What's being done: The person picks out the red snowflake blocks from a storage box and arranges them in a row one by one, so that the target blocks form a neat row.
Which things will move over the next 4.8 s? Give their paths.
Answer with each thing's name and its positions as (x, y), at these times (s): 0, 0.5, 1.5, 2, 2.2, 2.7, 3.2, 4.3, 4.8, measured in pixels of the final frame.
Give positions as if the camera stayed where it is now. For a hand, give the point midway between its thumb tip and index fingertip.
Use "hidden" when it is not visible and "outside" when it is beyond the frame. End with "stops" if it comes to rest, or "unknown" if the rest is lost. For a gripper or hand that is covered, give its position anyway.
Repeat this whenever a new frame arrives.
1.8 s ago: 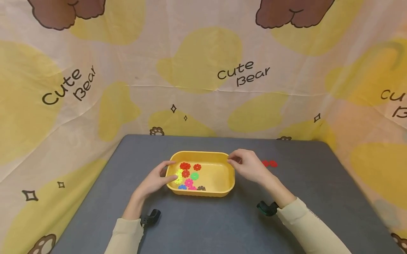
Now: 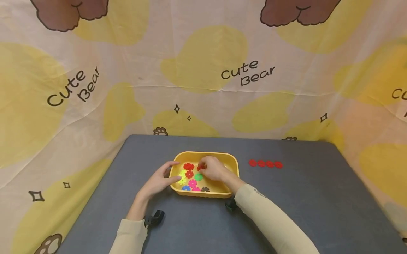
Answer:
red snowflake block: (201, 168) (201, 170) (206, 170) (211, 168) (217, 167) (243, 166) (272, 166) (288, 165) (287, 166)
right hand: (196, 170) (197, 172) (200, 172) (207, 169) (213, 169) (239, 168) (268, 167) (283, 165) (285, 161)

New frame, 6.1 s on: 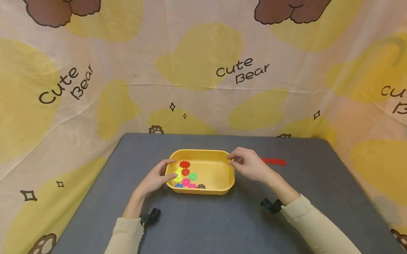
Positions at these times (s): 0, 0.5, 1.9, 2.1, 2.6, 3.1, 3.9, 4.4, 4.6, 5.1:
red snowflake block: (185, 171) (185, 171) (184, 172) (185, 171) (186, 171) (188, 169) (199, 168) (217, 168) (227, 168) (260, 164)
right hand: (226, 163) (210, 162) (179, 170) (180, 172) (181, 174) (183, 172) (193, 170) (212, 170) (223, 170) (256, 166)

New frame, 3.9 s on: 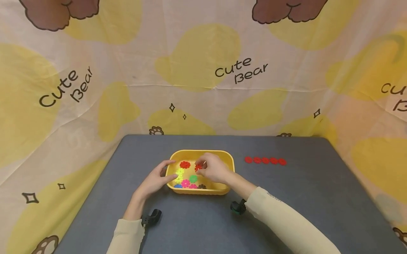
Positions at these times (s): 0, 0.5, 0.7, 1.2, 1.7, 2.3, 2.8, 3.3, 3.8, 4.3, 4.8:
red snowflake block: (198, 168) (217, 168) (227, 168) (260, 164) (282, 159) (292, 161) stops
right hand: (193, 170) (212, 170) (223, 170) (256, 165) (279, 159) (289, 160) (288, 158) (278, 149) (256, 149) (233, 155) (212, 160)

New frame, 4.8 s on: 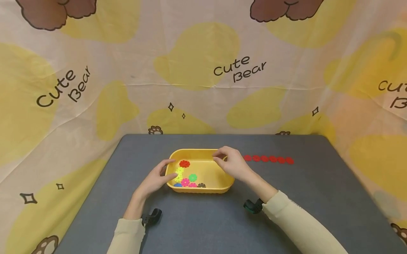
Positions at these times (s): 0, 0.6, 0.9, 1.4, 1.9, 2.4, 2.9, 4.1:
red snowflake block: (186, 164) (186, 164) (186, 164) (184, 163) (185, 165) (187, 168) (190, 169) (203, 165)
red snowflake block: (182, 164) (182, 164) (182, 164) (182, 164) (183, 166) (186, 170) (189, 171) (191, 170)
right hand: (211, 159) (190, 160) (183, 161) (179, 162) (179, 167) (182, 172) (185, 173) (198, 167)

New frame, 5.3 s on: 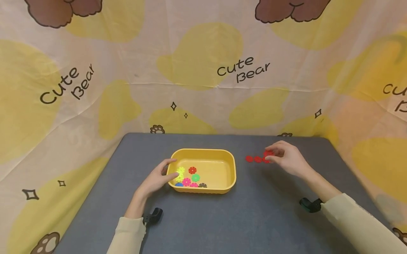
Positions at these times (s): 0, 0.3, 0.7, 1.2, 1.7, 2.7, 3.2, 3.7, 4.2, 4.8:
red snowflake block: (269, 154) (285, 151) (299, 153) (303, 163) stops
right hand: (264, 155) (280, 152) (294, 153) (298, 162) (297, 159) (261, 150) (236, 156) (211, 164) (197, 165) (187, 169)

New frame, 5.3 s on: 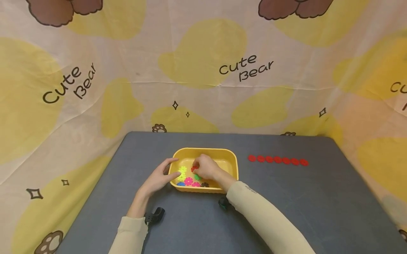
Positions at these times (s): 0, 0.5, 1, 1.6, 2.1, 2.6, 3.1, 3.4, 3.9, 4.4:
red snowflake block: (195, 168) (195, 169) (196, 166) (202, 166) (217, 165) (248, 162) (275, 158) (290, 157) (310, 158) (314, 162)
right hand: (190, 171) (191, 171) (191, 169) (197, 168) (214, 168) (244, 164) (271, 160) (286, 157) (306, 158) (309, 162)

